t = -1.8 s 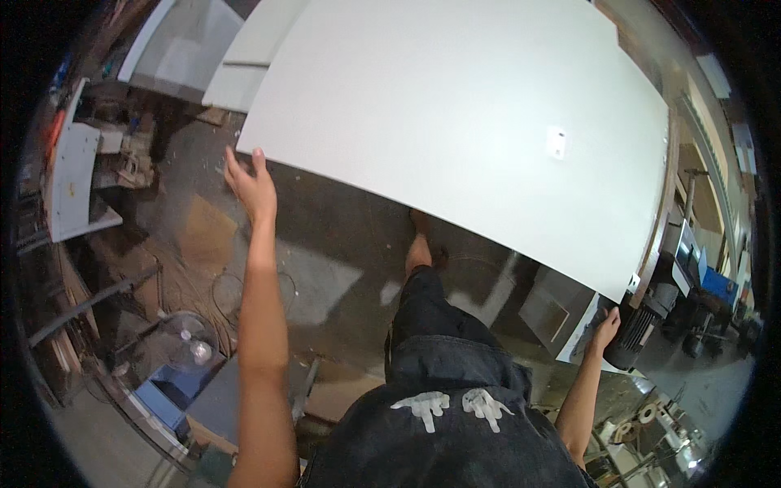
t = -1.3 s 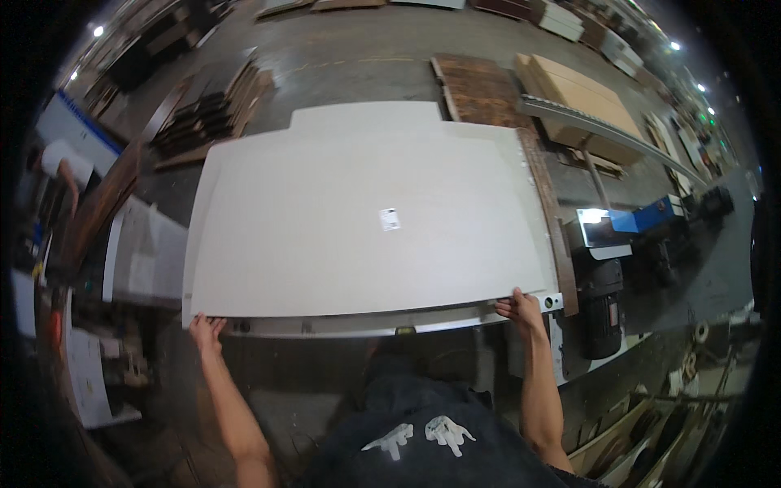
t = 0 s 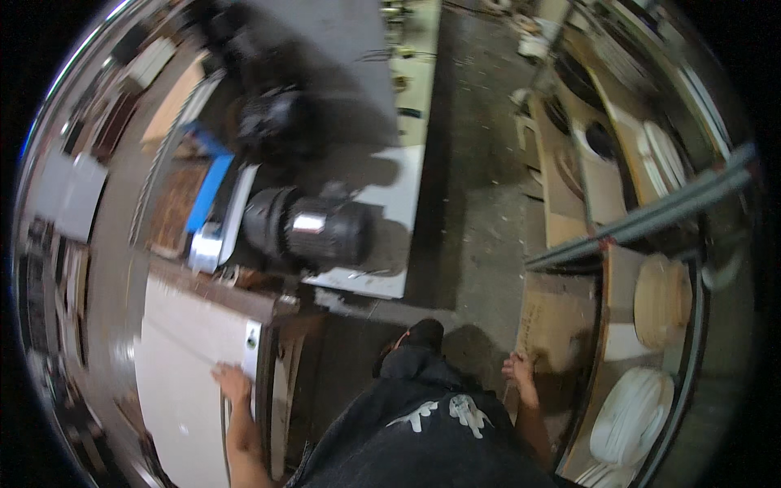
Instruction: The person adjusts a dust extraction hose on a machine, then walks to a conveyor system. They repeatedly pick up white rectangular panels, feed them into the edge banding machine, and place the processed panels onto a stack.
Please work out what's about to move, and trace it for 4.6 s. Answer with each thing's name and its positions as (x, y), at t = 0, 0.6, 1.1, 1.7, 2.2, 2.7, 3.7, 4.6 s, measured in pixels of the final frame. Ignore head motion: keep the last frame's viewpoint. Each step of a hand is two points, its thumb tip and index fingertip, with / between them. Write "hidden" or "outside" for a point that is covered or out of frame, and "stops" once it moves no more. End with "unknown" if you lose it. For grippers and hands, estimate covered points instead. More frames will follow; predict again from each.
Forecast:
silver wrench: hidden hidden hidden (402, 86) (414, 85) (435, 29) outside outside
left hand: (237, 370)/(229, 365) (273, 322)/(271, 330) (443, 144)/(439, 150) (410, 92)/(406, 94) (420, 88)/(416, 88) (437, 26)/(431, 31) outside outside/(327, 3)
right hand: (511, 352)/(510, 357) (541, 289)/(538, 294) (541, 85)/(544, 89) (515, 25)/(516, 27) outside outside outside outside

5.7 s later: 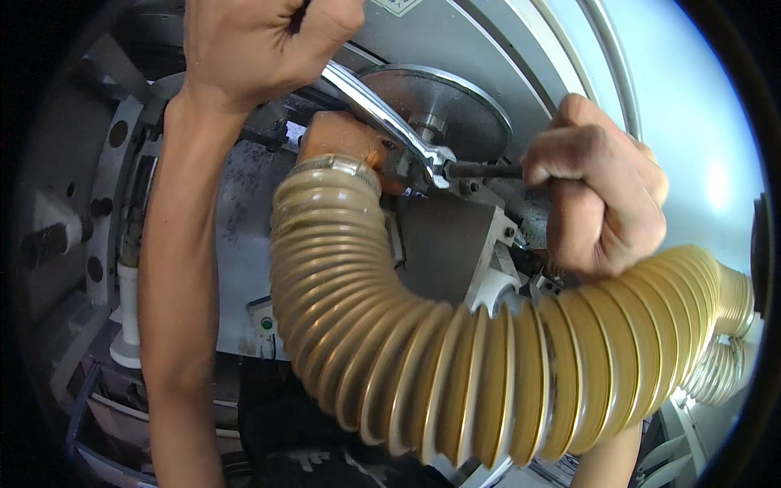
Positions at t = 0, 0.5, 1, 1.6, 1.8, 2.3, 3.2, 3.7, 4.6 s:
silver wrench: (366, 102) (359, 259) (360, 395) (399, 440) (392, 439) (393, 437) (389, 417) (335, 380) (201, 272)
black star knob on long rod: (543, 171) hidden hidden hidden hidden hidden (544, 93) (544, 93) hidden
black adjustment knob with counter: (325, 397) (325, 397) (325, 397) (329, 396) (325, 393) (325, 389) (329, 374) (326, 395) (326, 395)
left hand: outside/(305, 12) (193, 71)/(209, 102) (341, 475)/(338, 469) (333, 392)/(342, 369) (338, 389)/(340, 367) (347, 380)/(334, 359) (340, 354)/(320, 331) (321, 381)/(301, 359) (198, 308)/(204, 310)
right hand: (586, 155)/(543, 162) (613, 182)/(602, 173) outside/(435, 454) (415, 440)/(400, 444) (405, 439)/(390, 445) (404, 440)/(390, 445) (415, 440)/(403, 443) (351, 437)/(346, 432) (325, 459)/(322, 452)

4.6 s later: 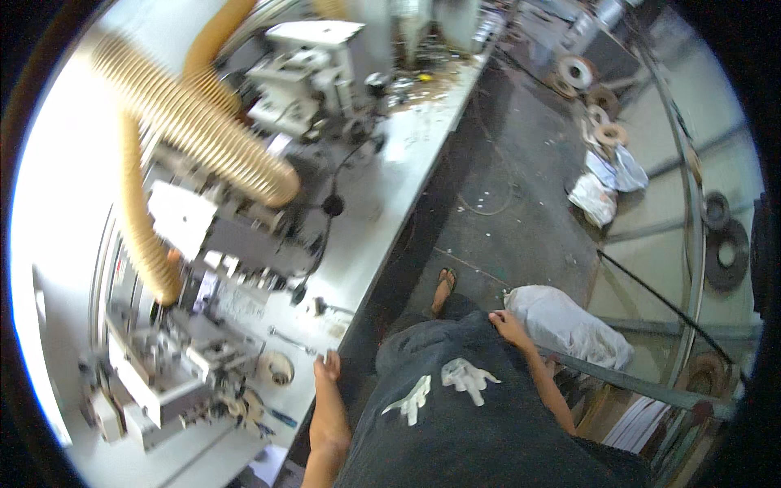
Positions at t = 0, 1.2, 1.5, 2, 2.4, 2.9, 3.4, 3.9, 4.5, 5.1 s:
left hand: (317, 353)/(327, 351) (491, 92)/(488, 98) (550, 68)/(545, 70) (597, 33)/(594, 36) outside outside outside outside outside outside
right hand: (488, 315)/(493, 312) (588, 262)/(589, 268) (595, 158)/(593, 162) (607, 52)/(607, 53) (603, 66)/(605, 70) outside (572, 15)/(573, 18) outside outside outside

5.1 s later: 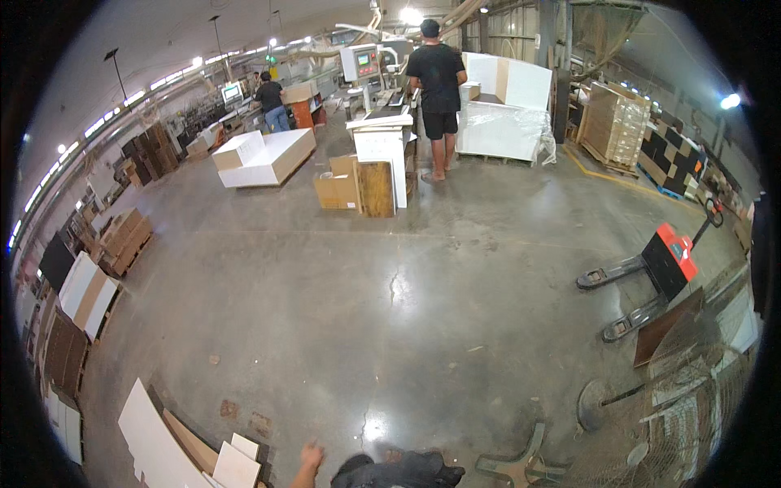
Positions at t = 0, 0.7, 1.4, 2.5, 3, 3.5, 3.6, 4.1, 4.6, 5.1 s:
narrow white panel: hidden hidden (472, 83) (472, 83) (472, 83) (472, 82) (472, 82) (466, 83) (457, 75) (430, 85)
left hand: (322, 446)/(318, 441) (342, 277)/(341, 277) (319, 125)/(315, 126) (463, 101)/(462, 102) (469, 85)/(466, 83) (468, 92)/(461, 96) (468, 93)/(462, 96) (454, 94)/(451, 96) (441, 82)/(436, 83) (426, 106)/(421, 109)
right hand: (460, 463)/(456, 468) (440, 327)/(437, 331) (473, 186)/(473, 191) (494, 124)/(494, 128) (488, 103)/(488, 107) (478, 88)/(478, 87) (476, 90)/(477, 88) (471, 89)/(468, 89) (467, 86)/(465, 88) (432, 95)/(431, 100)

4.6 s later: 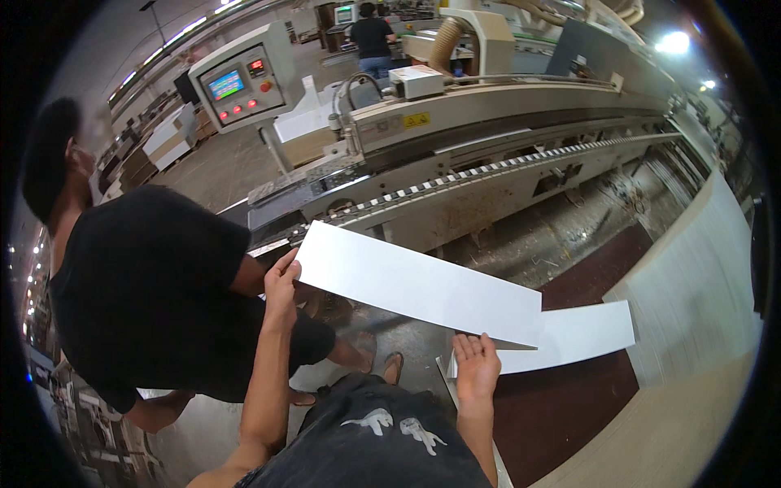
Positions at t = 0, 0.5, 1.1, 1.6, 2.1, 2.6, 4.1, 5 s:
narrow white panel: (417, 284) (282, 238) (272, 201) (287, 177) (315, 181) (356, 172) (429, 124) hidden
narrow white panel: (561, 335) (561, 335) (561, 335) (561, 335) (561, 335) (561, 335) (294, 260) (246, 186)
left hand: (297, 260)/(300, 249) (220, 291)/(222, 284) (238, 260)/(230, 249) (239, 259)/(232, 247) (280, 234)/(270, 221) (325, 211)/(313, 202) (247, 265)/(253, 267) (233, 260)/(225, 237)
right hand: (483, 335)/(471, 334) (333, 255)/(355, 256) (306, 226)/(340, 211) (307, 220)/(342, 205) (357, 195)/(387, 183) (394, 299)/(422, 303) (358, 302)/(358, 304) (293, 226)/(325, 214)

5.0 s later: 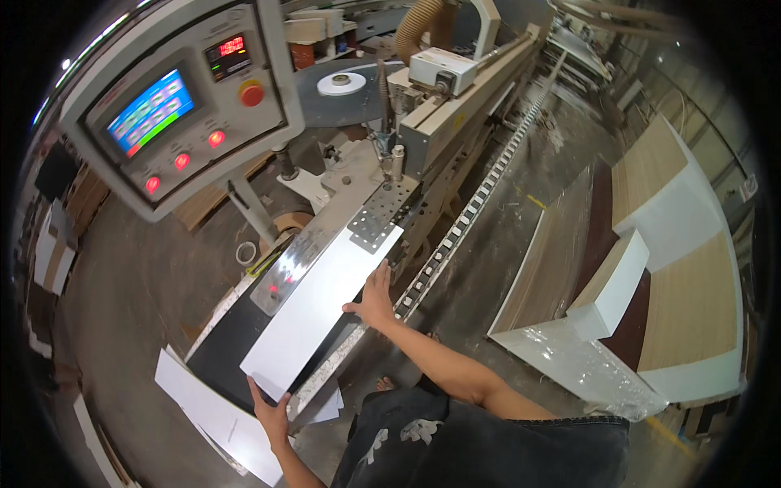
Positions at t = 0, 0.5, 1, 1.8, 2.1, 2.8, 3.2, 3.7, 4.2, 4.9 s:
narrow white panel: (321, 307) (378, 223) (416, 190) (609, 181) (609, 181) (609, 181) (609, 181) hidden hidden hidden
narrow white panel: (624, 281) (624, 281) (624, 281) (622, 286) (617, 276) (511, 308) (376, 331) (323, 309) (332, 294) (373, 243)
left hand: (289, 398)/(249, 377) (305, 378)/(279, 360) (342, 316)/(314, 299) (484, 296)/(480, 282) (579, 298)/(571, 299) (417, 344)/(412, 335) (293, 414)/(288, 407) (290, 393)/(260, 384) (293, 399)/(265, 388) (320, 345)/(291, 330)
right hand: (344, 307)/(377, 271) (367, 284)/(397, 250) (415, 229)/(431, 206) (592, 331)/(609, 331) (570, 330)/(589, 321) (554, 309)/(548, 304) (415, 320)/(412, 324) (352, 315)/(381, 275) (350, 311)/(382, 269) (384, 252)/(409, 224)

